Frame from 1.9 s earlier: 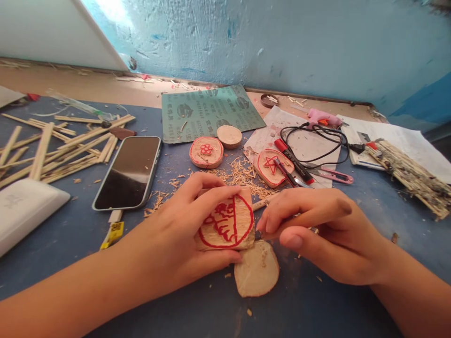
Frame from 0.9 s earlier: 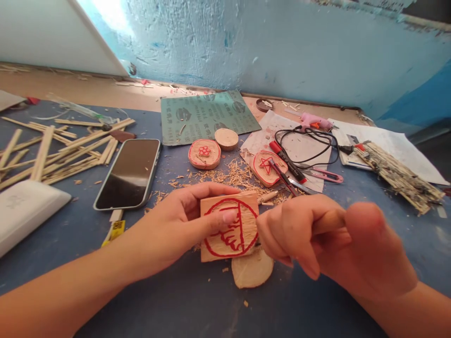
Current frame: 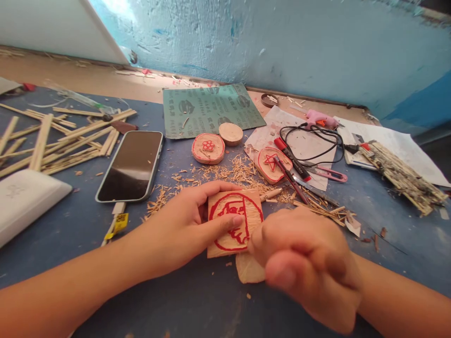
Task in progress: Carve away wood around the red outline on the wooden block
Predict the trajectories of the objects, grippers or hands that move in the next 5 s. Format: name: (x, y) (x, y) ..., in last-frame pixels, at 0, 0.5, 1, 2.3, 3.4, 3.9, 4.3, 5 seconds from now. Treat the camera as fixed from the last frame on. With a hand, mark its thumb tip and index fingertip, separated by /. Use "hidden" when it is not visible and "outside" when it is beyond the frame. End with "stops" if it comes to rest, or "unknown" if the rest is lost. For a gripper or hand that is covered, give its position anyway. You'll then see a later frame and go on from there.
wooden-handled carving chisel: hidden hidden hidden (284, 202) hidden hidden (287, 202) (302, 201)
right hand: (249, 255)/(298, 283) (242, 280)/(288, 290) (235, 270)/(289, 283) (246, 218)/(271, 264) (207, 299)/(264, 295) (206, 264)/(265, 275) (245, 213)/(281, 243) (304, 175)/(317, 214)

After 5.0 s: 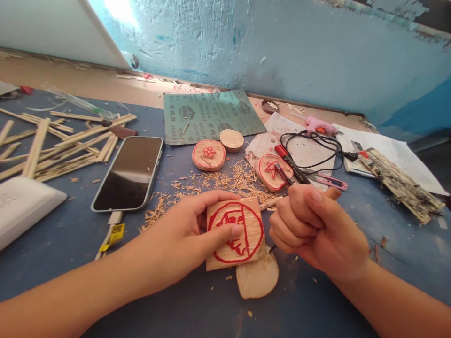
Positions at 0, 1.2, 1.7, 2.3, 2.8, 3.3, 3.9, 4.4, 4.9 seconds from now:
square wooden block with red outline: (235, 232) (230, 224) (221, 206) (222, 204) (226, 209) (225, 216) (225, 221) stops
wooden-handled carving chisel: (307, 216) (277, 210) (275, 208) (280, 218) (283, 224) (296, 231) (336, 214) (344, 215) (331, 220)
left hand: (250, 230)/(247, 202) (240, 252)/(243, 198) (231, 227)/(229, 173) (230, 223)/(226, 167) (236, 229)/(226, 170) (247, 250)/(222, 177) (251, 254)/(231, 186) (250, 252)/(228, 187) (253, 251)/(227, 186)
right hand: (309, 190)/(322, 229) (269, 192)/(269, 167) (258, 228)/(259, 174) (260, 227)/(259, 178) (265, 232)/(260, 191) (273, 231)/(265, 200) (343, 204)/(365, 173) (352, 203)/(373, 171) (326, 211)/(361, 214)

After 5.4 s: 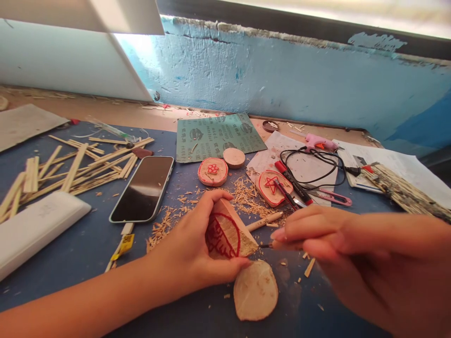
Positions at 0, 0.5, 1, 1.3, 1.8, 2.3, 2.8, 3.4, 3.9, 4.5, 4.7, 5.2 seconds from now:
wooden-handled carving chisel: (320, 239) (328, 244) (314, 224) (313, 224) (309, 219) (298, 213) (300, 214) (311, 229) (288, 212) (293, 214) (289, 212) (280, 211)
left hand: (248, 260)/(230, 201) (248, 263)/(229, 202) (249, 263)/(230, 201) (250, 264)/(229, 202) (247, 255)/(227, 201) (247, 259)/(229, 201) (247, 255)/(228, 199) (243, 252)/(225, 198) (242, 257)/(228, 201) stops

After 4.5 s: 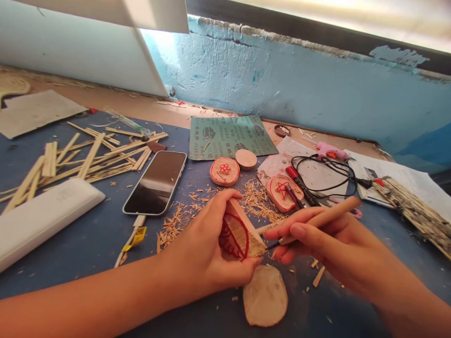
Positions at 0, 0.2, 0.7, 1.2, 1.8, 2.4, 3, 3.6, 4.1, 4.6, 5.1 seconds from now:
square wooden block with red outline: (239, 234) (240, 234) (240, 233) (237, 238) (235, 234) (233, 226) (232, 224) (233, 226) (226, 230) (222, 238) (224, 239)
wooden-handled carving chisel: (315, 223) (308, 219) (299, 218) (323, 232) (317, 220) (308, 220) (310, 230) (307, 232) (296, 241) (276, 264) (274, 263)
left hand: (256, 259)/(242, 198) (256, 260)/(243, 198) (255, 261)/(242, 198) (254, 268)/(237, 191) (245, 255)/(233, 185) (245, 244)/(237, 184) (247, 243)/(237, 186) (248, 249)/(240, 190) (246, 226)/(240, 196) (237, 211)/(230, 217) (237, 212)/(233, 216)
right hand: (294, 230)/(283, 240) (288, 220)/(278, 228) (284, 217)/(276, 228) (312, 234)/(281, 232) (308, 225)/(290, 228) (288, 223)/(277, 229) (325, 211)/(322, 238) (320, 218)/(317, 236) (291, 243)/(277, 239) (274, 264)/(259, 265) (267, 264)/(263, 270)

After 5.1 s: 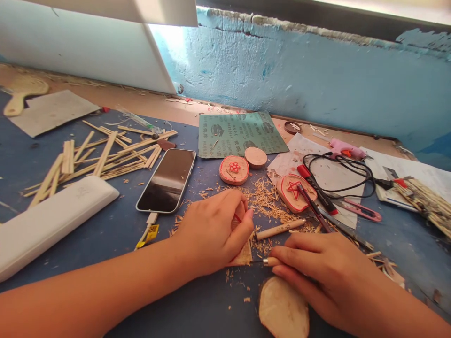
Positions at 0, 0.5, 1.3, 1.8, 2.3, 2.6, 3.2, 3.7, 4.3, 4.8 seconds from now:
square wooden block with red outline: (235, 238) (236, 237) (242, 246) (244, 255) (244, 237) (239, 226) (238, 227) (237, 226) (232, 210) (248, 235)
wooden-handled carving chisel: (288, 266) (291, 261) (316, 265) (318, 273) (319, 255) (321, 251) (317, 255) (314, 260) (300, 243) (312, 242)
left hand: (249, 212)/(243, 216) (257, 218)/(251, 204) (244, 274)/(266, 216) (240, 291)/(274, 228) (261, 259)/(264, 214) (249, 247)/(256, 199) (247, 242)/(252, 191) (248, 241)/(251, 191) (252, 217)/(242, 183) (269, 254)/(259, 196)
right hand: (281, 267)/(275, 273) (277, 263)/(270, 259) (288, 272)/(290, 279) (293, 282)/(291, 297) (288, 256)/(287, 270) (289, 248)/(289, 264) (289, 251)/(285, 265) (288, 253)/(283, 260) (298, 247)/(281, 221) (280, 252)/(285, 250)

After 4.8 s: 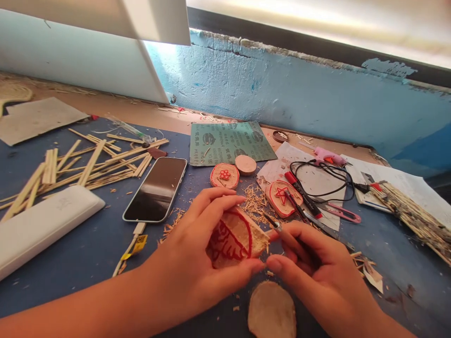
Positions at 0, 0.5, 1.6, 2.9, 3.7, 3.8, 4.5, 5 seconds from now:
square wooden block with red outline: (235, 240) (237, 245) (227, 230) stops
wooden-handled carving chisel: (295, 244) (294, 254) (287, 239) (290, 244) (292, 243) (290, 246) (279, 251) (282, 249)
left hand: (256, 258)/(246, 202) (258, 272)/(250, 208) (234, 247)/(244, 201) (232, 252)/(245, 206) (236, 249)/(243, 203) stops
right hand: (266, 256)/(271, 253) (270, 257)/(295, 278) (288, 233)/(288, 238) (286, 247)/(273, 241) (287, 249)/(271, 240) (286, 253)/(268, 242) (280, 254)/(262, 252) (274, 251)/(257, 250)

